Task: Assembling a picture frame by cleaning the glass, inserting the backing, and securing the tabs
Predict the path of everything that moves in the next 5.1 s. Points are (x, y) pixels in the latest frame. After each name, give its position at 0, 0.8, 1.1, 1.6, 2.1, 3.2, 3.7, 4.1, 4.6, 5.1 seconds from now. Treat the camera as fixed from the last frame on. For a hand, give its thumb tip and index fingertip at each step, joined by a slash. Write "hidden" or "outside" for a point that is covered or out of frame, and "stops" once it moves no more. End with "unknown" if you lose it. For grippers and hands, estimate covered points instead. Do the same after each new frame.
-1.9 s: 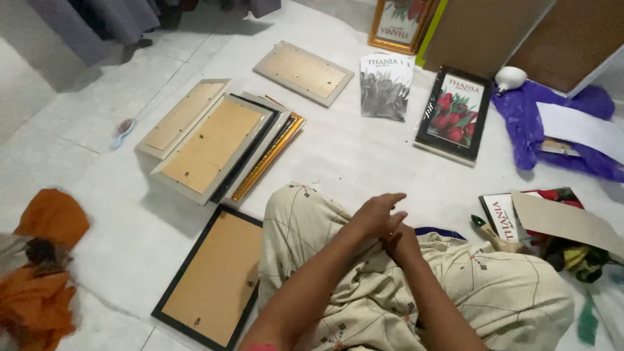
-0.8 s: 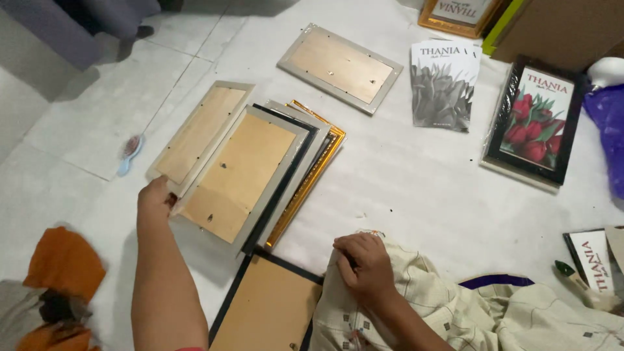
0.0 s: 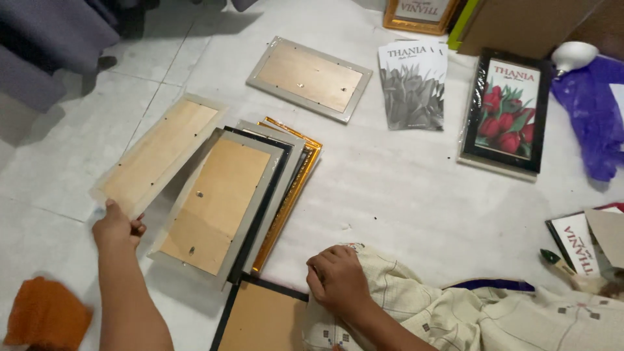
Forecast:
light grey picture frame: (159, 156) (480, 202) (479, 216) (461, 213) (465, 218) (466, 215) (459, 215) (460, 209) (467, 215) (452, 206)
plywood backing board: (159, 156) (482, 201) (481, 215) (463, 213) (465, 218) (466, 215) (458, 215) (460, 208) (467, 214) (452, 205)
left hand: (106, 203)/(126, 211) (394, 193)/(389, 218) (416, 207)/(407, 230) (410, 205)/(391, 219) (406, 206)/(388, 196) (439, 178)/(433, 171) (386, 177)/(371, 176) (408, 213)/(380, 207) (405, 212)/(391, 226) (395, 200)/(381, 211)
right hand: (311, 270)/(310, 268) (553, 240)/(557, 247) (556, 224)/(550, 220) (530, 231)/(524, 227) (525, 233)/(531, 228) (497, 189)/(503, 183) (522, 205)/(545, 195) (520, 229)/(531, 227) (527, 230)/(538, 238) (521, 221)/(519, 227)

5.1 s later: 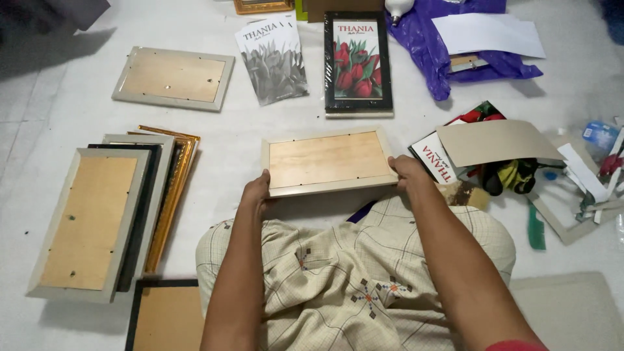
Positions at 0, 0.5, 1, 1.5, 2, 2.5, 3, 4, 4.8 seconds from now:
light grey picture frame: (327, 161) (327, 160) (325, 161) (327, 161) (326, 156) (326, 149) (324, 147) (326, 144) (327, 152)
plywood backing board: (327, 160) (327, 158) (325, 159) (327, 160) (326, 154) (326, 147) (324, 146) (326, 143) (327, 150)
left hand: (267, 167)/(265, 181) (264, 169)/(265, 180) (270, 167)/(270, 180) (269, 166)/(269, 178) (264, 165)/(264, 174) (254, 159)/(264, 163) (286, 164)/(283, 171) (294, 167)/(292, 169) (295, 172)/(292, 173)
right hand: (388, 159)/(392, 166) (387, 157)/(390, 163) (385, 161)/(391, 160) (384, 165)/(392, 165) (384, 152)/(390, 161) (389, 139)/(385, 147) (373, 156)/(376, 160) stops

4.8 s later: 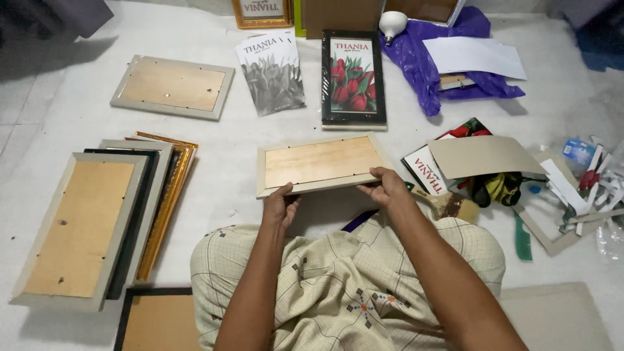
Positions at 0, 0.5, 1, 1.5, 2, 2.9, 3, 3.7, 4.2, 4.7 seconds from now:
light grey picture frame: (323, 164) (310, 161) (309, 161) (308, 163) (312, 166) (309, 167) (309, 165) (307, 161) (311, 166) (313, 167)
plywood backing board: (323, 162) (310, 159) (309, 159) (308, 162) (312, 164) (309, 165) (309, 163) (307, 159) (311, 165) (313, 166)
left hand: (291, 183)/(288, 184) (303, 174)/(300, 178) (302, 179)/(299, 181) (238, 178)/(252, 191) (243, 180)/(253, 193) (303, 187)/(302, 187) (304, 187)/(302, 187) (281, 174)/(279, 187) (292, 188)/(288, 197) (294, 189)/(289, 198)
right hand: (372, 168)/(372, 170) (350, 169)/(351, 170) (351, 167)/(350, 171) (375, 160)/(372, 166) (380, 168)/(378, 173) (374, 168)/(375, 174) (376, 168)/(375, 174) (361, 170)/(365, 176) (341, 181)/(348, 188) (342, 185)/(350, 188)

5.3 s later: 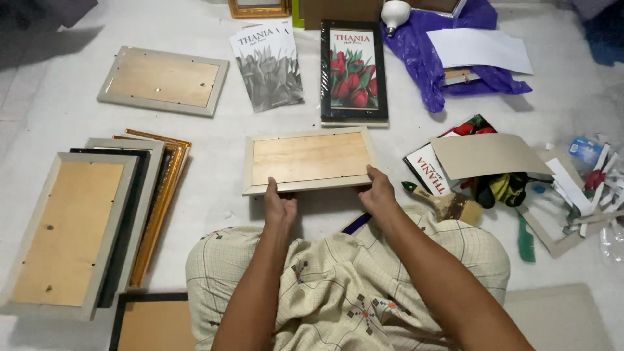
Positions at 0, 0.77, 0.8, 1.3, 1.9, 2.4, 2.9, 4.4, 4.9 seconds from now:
light grey picture frame: (310, 160) (313, 160) (313, 160) (315, 166) (319, 168) (319, 166) (320, 167) (314, 198) (310, 193)
plywood backing board: (310, 159) (313, 159) (313, 159) (315, 164) (319, 166) (318, 164) (320, 165) (314, 198) (310, 193)
left hand: (270, 179)/(278, 181) (266, 177)/(279, 183) (267, 179)/(279, 182) (264, 173)/(274, 179) (247, 186)/(256, 189) (290, 182)/(286, 186) (299, 190)/(294, 188) (255, 161)/(273, 160) (250, 150)/(271, 162)
right hand: (369, 163)/(370, 169) (384, 162)/(377, 165) (384, 161)/(377, 163) (383, 164)/(381, 169) (388, 167)/(389, 174) (359, 174)/(359, 176) (354, 178)/(356, 177) (345, 154)/(339, 165) (346, 150)/(334, 162)

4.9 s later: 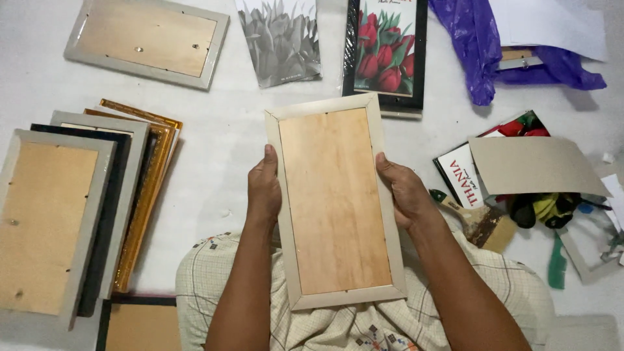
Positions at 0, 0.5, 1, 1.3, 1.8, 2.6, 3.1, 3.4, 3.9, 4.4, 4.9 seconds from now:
light grey picture frame: (334, 202) (318, 182) (318, 169) (314, 145) (303, 150) (314, 172) (322, 172) (322, 172) (315, 169) (322, 169) (304, 145)
plywood backing board: (334, 202) (318, 182) (318, 168) (314, 145) (304, 149) (316, 169) (325, 169) (325, 169) (316, 168) (324, 167) (304, 144)
left hand: (266, 146)/(290, 159) (233, 144)/(260, 156) (240, 143)/(268, 147) (260, 150)/(289, 165) (266, 160)/(289, 175) (305, 187)/(302, 191) (317, 196)/(312, 187) (319, 199)/(315, 190) (289, 173)/(296, 180) (307, 180)/(305, 188) (294, 171)/(287, 179)
right hand: (383, 154)/(365, 165) (370, 198)/(362, 187) (370, 179)/(362, 176) (370, 158)/(356, 165) (315, 198)/(343, 156) (319, 227)/(339, 182) (331, 225)/(350, 203) (330, 224)/(356, 211) (327, 223)/(341, 191) (345, 181)/(370, 156) (380, 157)/(374, 150)

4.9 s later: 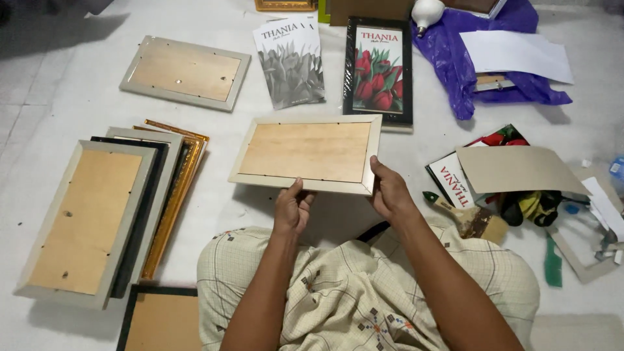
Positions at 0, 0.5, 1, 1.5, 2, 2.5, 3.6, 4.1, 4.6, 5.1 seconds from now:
light grey picture frame: (307, 153) (309, 154) (321, 156) (309, 150) (307, 150) (303, 156) (302, 162) (308, 169) (310, 168) (318, 175)
plywood backing board: (307, 152) (309, 153) (321, 155) (309, 149) (307, 149) (303, 154) (303, 160) (307, 159) (365, 92) (410, 104)
left hand: (299, 179)/(293, 187) (303, 181)/(298, 185) (314, 186)/(311, 185) (299, 179)/(297, 183) (298, 178)/(296, 180) (317, 183)/(309, 185) (325, 194)/(319, 193) (328, 202)/(327, 204) (319, 191)/(321, 203) (327, 197)/(336, 211)
right hand: (369, 156)/(366, 155) (375, 161)/(370, 161) (395, 158)/(381, 159) (362, 186)/(359, 174) (360, 187)/(356, 175) (359, 187)/(354, 175) (366, 189)/(364, 191) (360, 183)/(362, 188) (406, 149)/(408, 152) (429, 151)/(426, 151)

